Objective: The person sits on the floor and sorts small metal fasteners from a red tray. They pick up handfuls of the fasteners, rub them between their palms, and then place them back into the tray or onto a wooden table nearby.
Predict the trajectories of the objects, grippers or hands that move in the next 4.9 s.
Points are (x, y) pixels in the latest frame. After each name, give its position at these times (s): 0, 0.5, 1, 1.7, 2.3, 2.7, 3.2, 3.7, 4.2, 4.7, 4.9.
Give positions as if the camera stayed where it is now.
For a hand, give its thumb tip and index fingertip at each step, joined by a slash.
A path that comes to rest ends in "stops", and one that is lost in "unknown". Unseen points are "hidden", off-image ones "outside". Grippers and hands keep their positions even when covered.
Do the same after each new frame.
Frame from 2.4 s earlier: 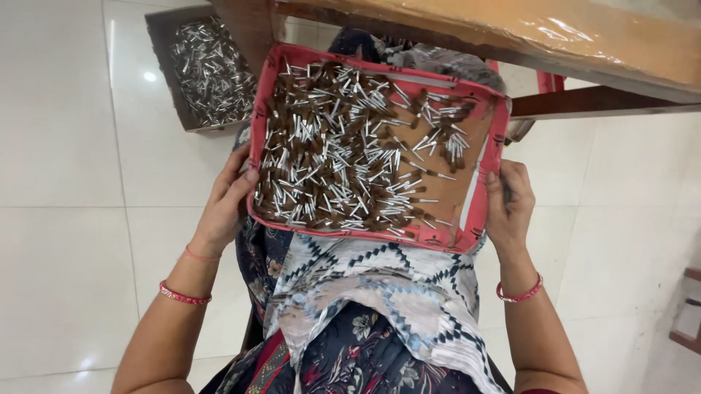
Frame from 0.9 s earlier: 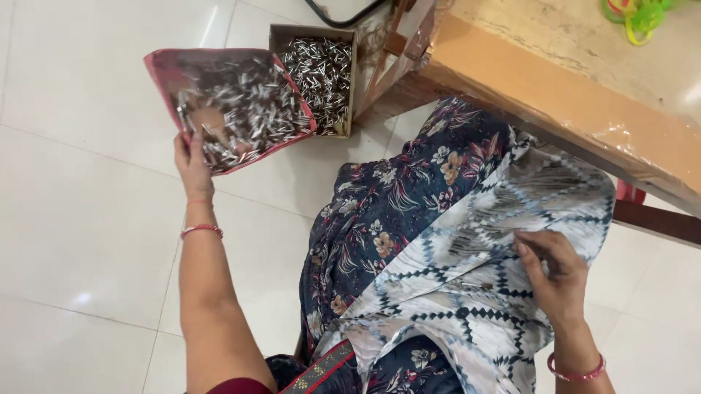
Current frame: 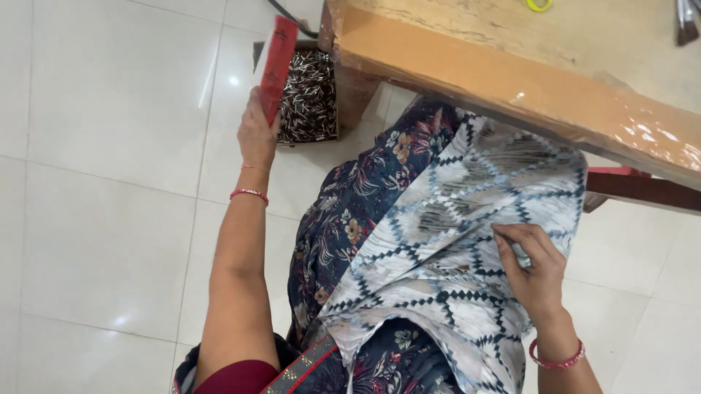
red-edged cardboard tray: (276, 70) (300, 98) (357, 168) (489, 237) (511, 234) (516, 231) (523, 236) (523, 229) (521, 224) (517, 215) (516, 217)
right hand: (499, 238)/(497, 225) (487, 269)/(491, 251) (467, 246)/(461, 235) (643, 287)/(650, 279) (363, 131)/(357, 95) outside outside outside outside (693, 17)/outside (697, 13)/outside

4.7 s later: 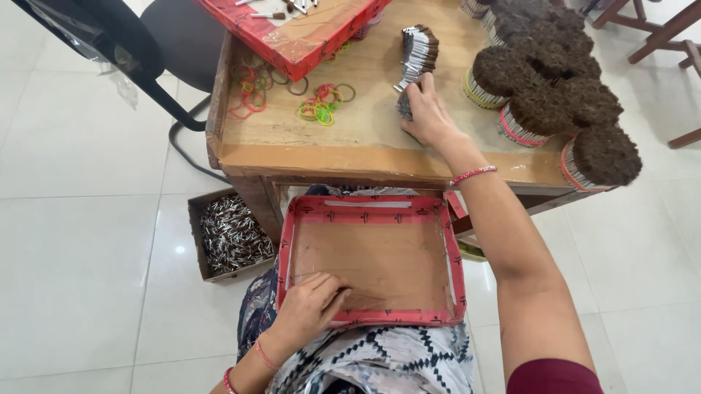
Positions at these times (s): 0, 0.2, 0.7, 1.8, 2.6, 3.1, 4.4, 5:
handful of aligned metal brush tips: (407, 102) (406, 103) (403, 102) (411, 188) (376, 237) (369, 239) hidden hidden
left hand: (345, 294)/(344, 287) (351, 297)/(349, 290) (350, 298)/(347, 292) (404, 217)/(428, 154) (365, 216)/(371, 205) (355, 207)/(367, 204) (377, 218)/(377, 203) (379, 214)/(379, 200)
right hand: (405, 124)/(409, 96) (404, 122)/(407, 95) (404, 117)/(403, 90) (404, 180)/(395, 167) (403, 212)/(372, 214) (387, 222)/(368, 218) (379, 222)/(363, 212) (378, 217)/(360, 214)

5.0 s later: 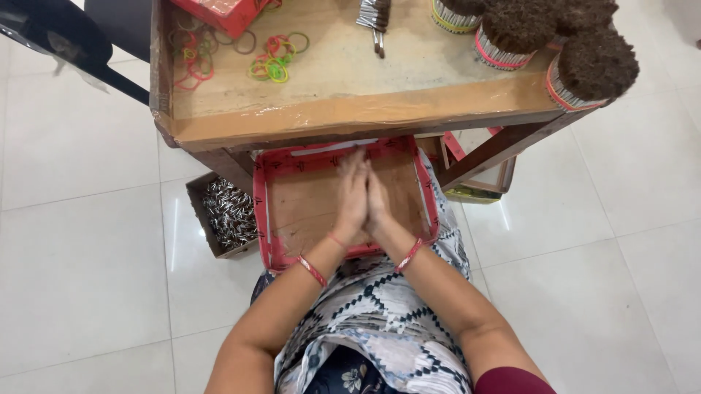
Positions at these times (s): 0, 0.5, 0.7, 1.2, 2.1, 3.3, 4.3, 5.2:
right hand: (361, 168)/(343, 168) (372, 165)/(355, 160) (369, 168)/(349, 166) (371, 167)/(355, 163) (366, 165)/(351, 163) (374, 162)/(359, 155) stops

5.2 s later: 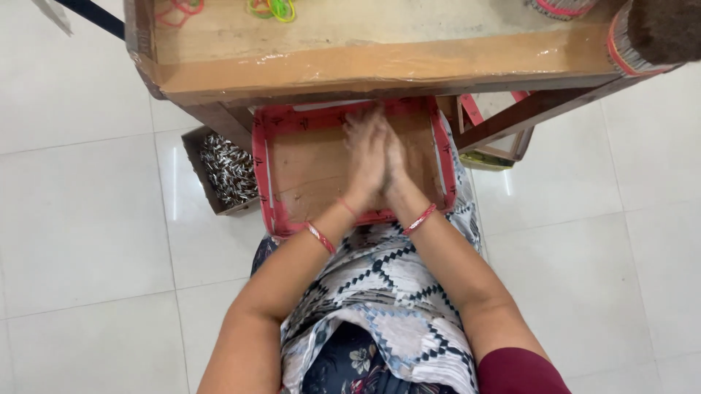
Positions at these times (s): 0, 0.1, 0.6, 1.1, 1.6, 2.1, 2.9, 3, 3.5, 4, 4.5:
left hand: (381, 128)/(378, 110) (385, 129)/(382, 108) (351, 120)/(356, 105) (365, 164)/(362, 156) (344, 139)/(344, 129) (338, 122)/(346, 105) (326, 134)/(334, 122) (329, 157)/(328, 147) (341, 176)/(342, 165) (355, 142)/(356, 134) (356, 164)/(349, 152)
right hand: (385, 124)/(366, 114) (387, 125)/(365, 113) (389, 125)/(369, 114) (391, 126)/(371, 121) (386, 128)/(368, 122) (385, 128)/(363, 122) (388, 132)/(369, 125) (396, 130)/(379, 122) (398, 130)/(383, 123) (384, 133)/(366, 130) (391, 130)/(374, 131)

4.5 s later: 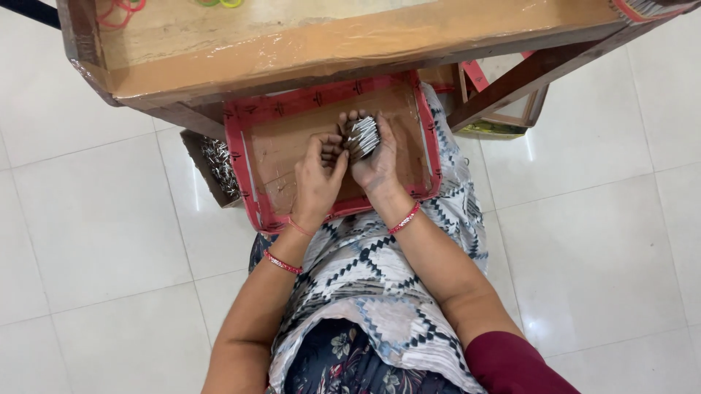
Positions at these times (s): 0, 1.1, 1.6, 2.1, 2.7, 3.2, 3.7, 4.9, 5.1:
left hand: (344, 151)/(336, 139) (333, 137)/(340, 128) (314, 117)/(319, 91) (359, 121)/(350, 96) (393, 127)/(390, 104) (424, 131)/(422, 103) (417, 126)/(412, 96) (388, 121)/(381, 93) (375, 113)/(369, 91)
right hand: (382, 113)/(364, 115) (378, 114)/(361, 119) (377, 115)/(346, 104) (364, 127)/(342, 117) (397, 119)/(379, 107) (419, 116)/(400, 99) (414, 115)/(401, 98) (391, 114)/(377, 101) (388, 115)/(368, 108)

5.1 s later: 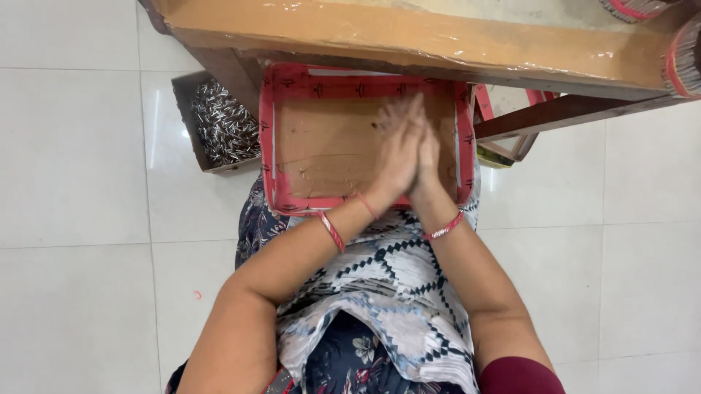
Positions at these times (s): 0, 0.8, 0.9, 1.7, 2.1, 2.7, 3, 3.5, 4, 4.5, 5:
left hand: (413, 114)/(409, 90) (420, 120)/(420, 98) (407, 112)/(407, 98) (406, 107)/(400, 86) (418, 112)/(422, 87) (405, 93)/(401, 71) (418, 108)/(414, 84) (401, 92)/(398, 69) (394, 93)/(392, 69) (388, 99)/(384, 75) (382, 101)/(382, 79)
right hand: (420, 119)/(397, 106) (424, 119)/(402, 98) (423, 118)/(399, 100) (417, 116)/(395, 102) (415, 105)/(394, 90) (418, 108)/(397, 93) (427, 107)/(403, 93) (411, 93)/(386, 81) (404, 96)/(381, 83) (396, 102)/(370, 91) (390, 107)/(368, 94)

